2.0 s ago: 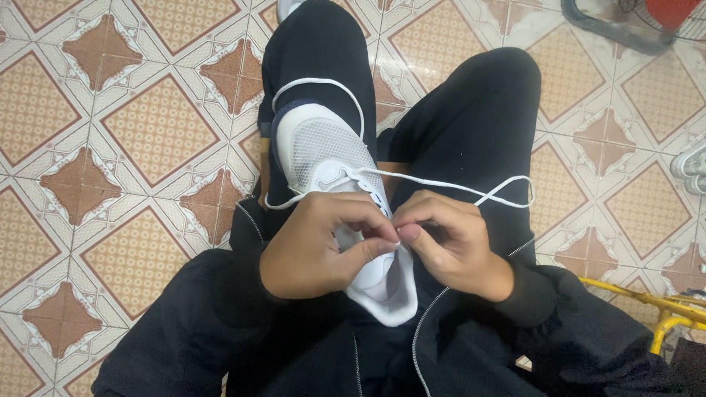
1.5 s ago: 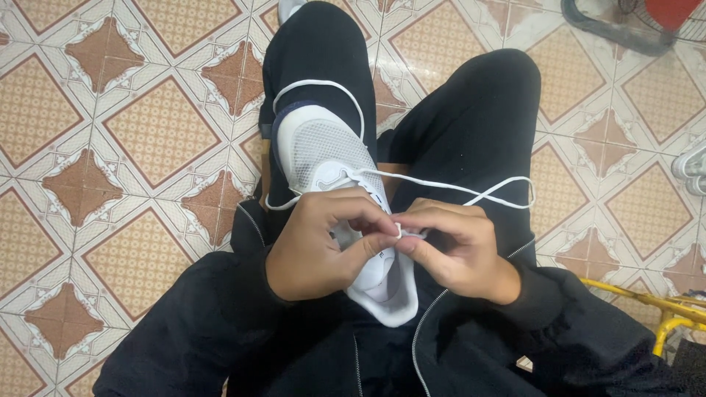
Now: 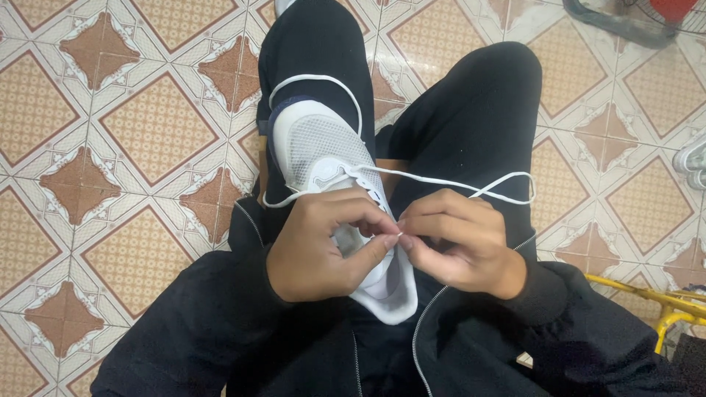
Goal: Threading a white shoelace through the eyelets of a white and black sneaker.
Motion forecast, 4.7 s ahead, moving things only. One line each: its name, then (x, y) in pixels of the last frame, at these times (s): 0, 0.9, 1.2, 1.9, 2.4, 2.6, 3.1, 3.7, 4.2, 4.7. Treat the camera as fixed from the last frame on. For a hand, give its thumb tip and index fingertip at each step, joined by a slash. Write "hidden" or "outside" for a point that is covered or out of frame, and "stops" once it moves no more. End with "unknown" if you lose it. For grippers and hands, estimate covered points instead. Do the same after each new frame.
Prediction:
white and black sneaker: (334, 184) (334, 184) (334, 184) (345, 168) (339, 168) (342, 167) (340, 168) (337, 169) (335, 180) (334, 184)
left hand: (393, 236)/(400, 236) (374, 229)/(342, 207) (334, 221)/(317, 213) (329, 214)/(334, 214) (329, 216)/(334, 216) (330, 217)/(335, 217) (326, 217)/(331, 219) (326, 216)/(331, 220) (325, 216)/(326, 224) (324, 218)/(326, 225)
right hand: (398, 233)/(396, 231) (398, 224)/(402, 224) (361, 209)/(366, 210) (339, 213)/(337, 215) (340, 214)/(339, 212) (339, 213)/(339, 212) (335, 213)/(330, 212) (329, 213)/(325, 213) (338, 223)/(329, 215) (332, 219)/(329, 219)

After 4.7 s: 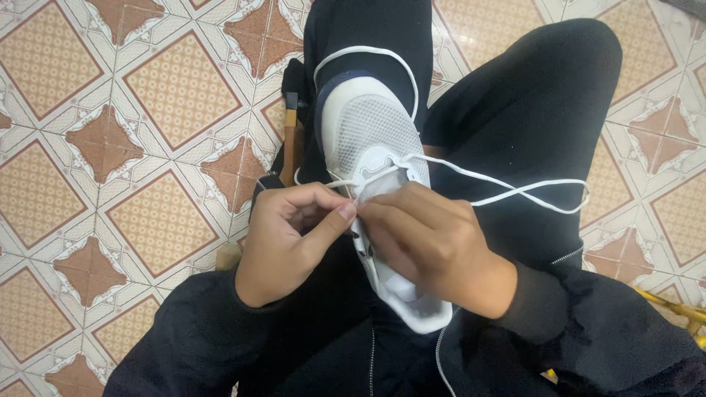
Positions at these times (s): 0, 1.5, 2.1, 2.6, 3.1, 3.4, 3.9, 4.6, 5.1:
left hand: (356, 210)/(357, 217) (373, 220)/(369, 197) (375, 225)/(373, 223) (377, 245)/(375, 244) (380, 258)/(381, 255) (382, 245)/(377, 241) (381, 261)/(375, 250) (392, 274)/(385, 267) (383, 262)/(378, 257)
right hand: (366, 215)/(363, 213) (380, 213)/(384, 213) (388, 224)/(380, 218) (394, 243)/(382, 240) (395, 252)/(386, 253) (392, 240)/(387, 249) (394, 250)/(392, 268) (406, 264)/(411, 291) (405, 272)/(395, 251)

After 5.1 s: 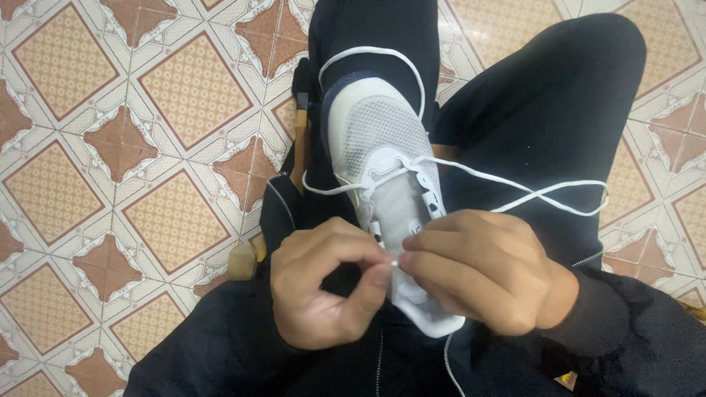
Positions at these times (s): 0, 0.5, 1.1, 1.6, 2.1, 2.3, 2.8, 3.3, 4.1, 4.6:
left hand: (393, 267)/(388, 261) (398, 296)/(397, 291) (393, 306)/(397, 298) (393, 306)/(394, 292) (396, 311)/(400, 299) (393, 316)/(396, 300) (398, 306)/(399, 300) (400, 298)/(405, 305) (395, 295)/(399, 301) (387, 291)/(396, 294)
right hand: (415, 276)/(405, 254) (421, 290)/(407, 281) (408, 295)/(399, 289) (405, 295)/(399, 289) (407, 305)/(400, 309) (407, 306)/(398, 309) (399, 309)/(387, 302) (401, 309)/(396, 307) (402, 302)/(394, 300) (398, 303)/(391, 288)

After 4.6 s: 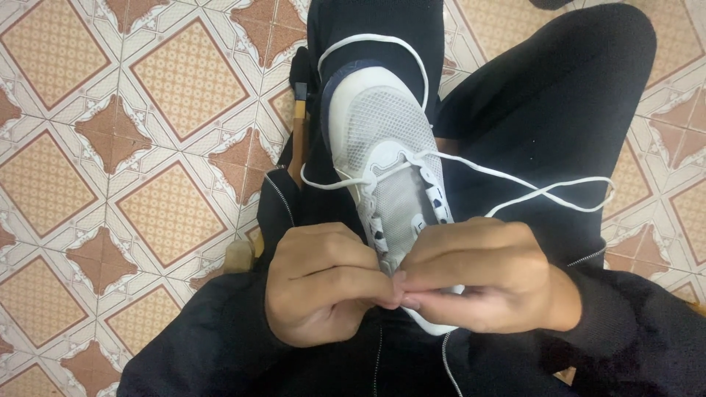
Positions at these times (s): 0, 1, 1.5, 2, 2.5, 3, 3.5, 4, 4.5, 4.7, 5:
white and black sneaker: (392, 189) (392, 189) (386, 164) (377, 146) (419, 130) (451, 97) (438, 54) (409, 39) (418, 14) (459, 54) (527, 206)
white shoelace: (441, 154) (444, 154) (401, 166) (433, 152) (456, 152) (468, 146) (469, 144) (460, 148) (462, 136) (475, 136) (497, 140)
left hand: (393, 290)/(402, 293) (388, 202)/(362, 193) (372, 207)/(373, 217) (370, 205)/(379, 219) (377, 213)/(387, 212) (387, 213)/(390, 206) (389, 209)/(388, 202) (388, 201)/(388, 191) (387, 197)/(388, 188) (392, 204)/(395, 183) (405, 209)/(391, 187)
right hand: (403, 302)/(397, 286) (403, 223)/(406, 218) (391, 212)/(388, 198) (383, 213)/(379, 204) (391, 208)/(392, 214) (403, 197)/(399, 210) (397, 182)/(388, 196) (394, 201)/(396, 197) (392, 187)/(401, 185) (390, 181)/(401, 181) (409, 186)/(411, 181)

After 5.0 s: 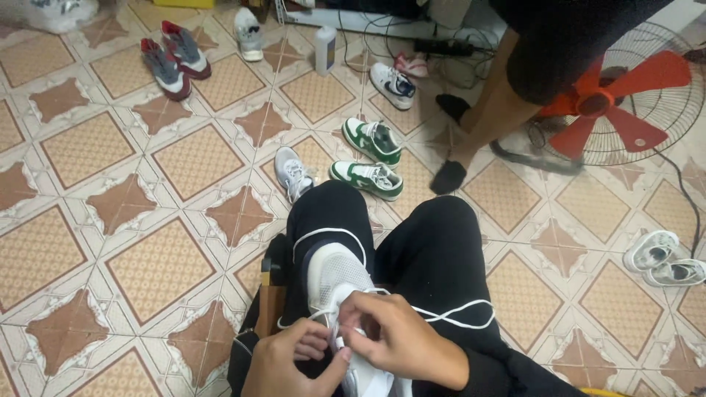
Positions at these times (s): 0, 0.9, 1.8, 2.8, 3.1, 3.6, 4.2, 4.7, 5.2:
white and black sneaker: (340, 302) (340, 302) (340, 302) (340, 302) (340, 302) (348, 335) (359, 337) stops
white shoelace: (384, 291) (404, 325) (398, 333) (377, 302) (385, 255) stops
left hand: (348, 353)/(336, 338) (356, 323)/(358, 323) (354, 320)/(355, 318) (343, 278)/(349, 273) (336, 285)/(343, 286) (337, 288)/(343, 295) (334, 292)/(334, 297) stops
right hand: (343, 332)/(343, 328) (362, 326)/(365, 309) (358, 330)/(362, 316) (394, 251)/(390, 246) (432, 236)/(449, 225) (362, 319)/(361, 323) (354, 339)/(351, 336) stops

